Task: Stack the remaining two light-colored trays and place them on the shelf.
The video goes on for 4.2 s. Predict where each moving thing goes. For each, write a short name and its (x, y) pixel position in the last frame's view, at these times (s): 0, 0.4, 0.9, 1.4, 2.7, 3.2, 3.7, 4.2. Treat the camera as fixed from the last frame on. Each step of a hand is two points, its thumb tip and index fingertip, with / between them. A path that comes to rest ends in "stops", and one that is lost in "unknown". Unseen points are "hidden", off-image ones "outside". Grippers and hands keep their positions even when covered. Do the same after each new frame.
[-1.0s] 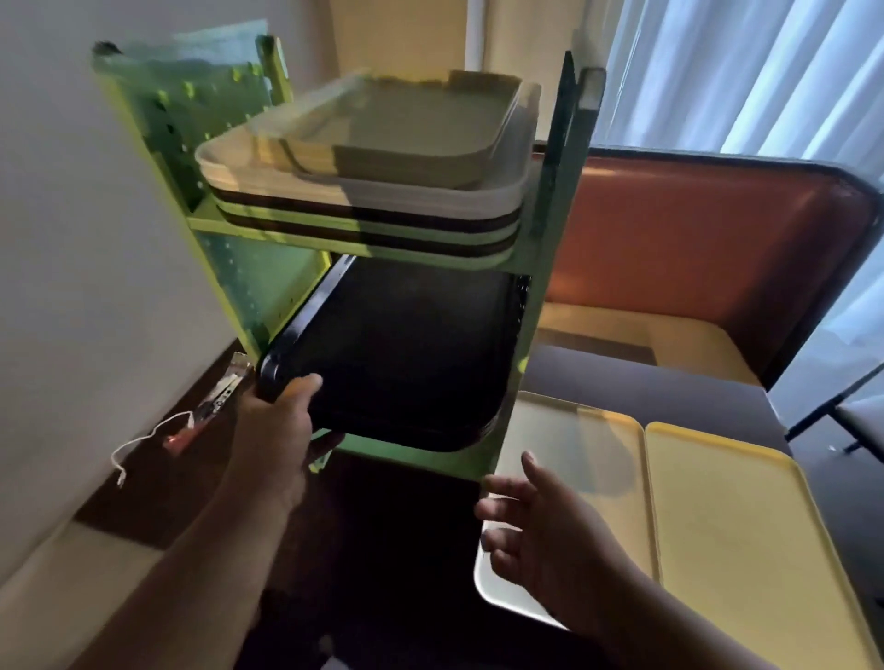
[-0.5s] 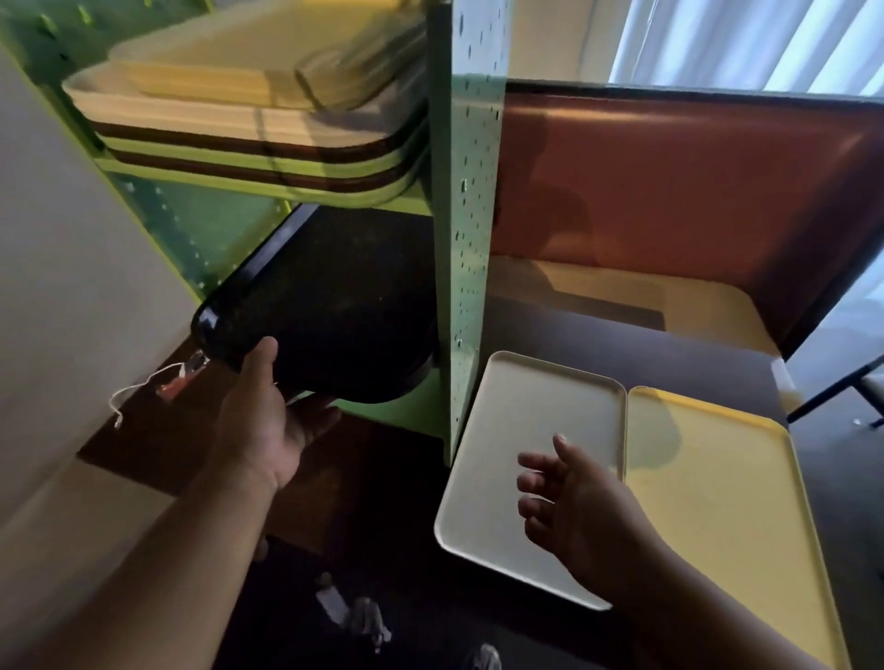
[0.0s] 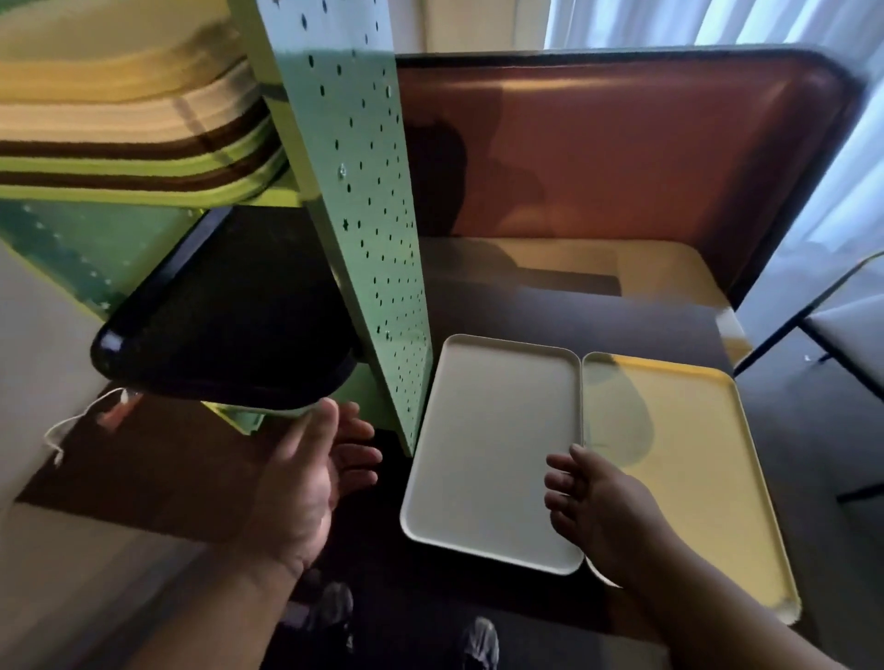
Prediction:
off-white tray: (497, 445) (497, 445) (497, 445) (498, 441) (652, 463) (653, 466) (647, 477) (596, 419)
pale yellow tray: (677, 470) (677, 470) (667, 469) (658, 470) hidden hidden hidden (595, 477)
left hand: (336, 406)/(364, 413) (489, 460)/(490, 458) (600, 545)/(569, 509) (538, 606)/(548, 584) (696, 599)/(705, 563) (565, 524)/(544, 475) (556, 497)/(546, 484) (467, 416)/(474, 425)
right hand: (565, 448)/(546, 463) (557, 453)/(547, 458) (756, 513)/(785, 512) (751, 536)/(779, 522) (736, 527)/(745, 529) (750, 531)/(748, 534) (731, 526)/(729, 531) (727, 475)/(706, 472)

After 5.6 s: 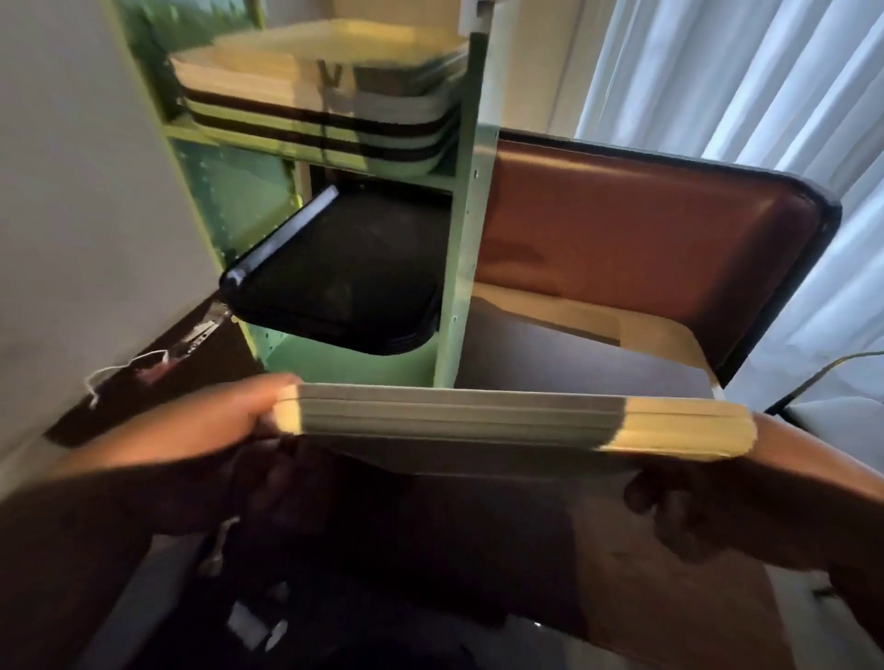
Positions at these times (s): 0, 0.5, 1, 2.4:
off-white tray: hidden hidden (260, 350) (346, 388)

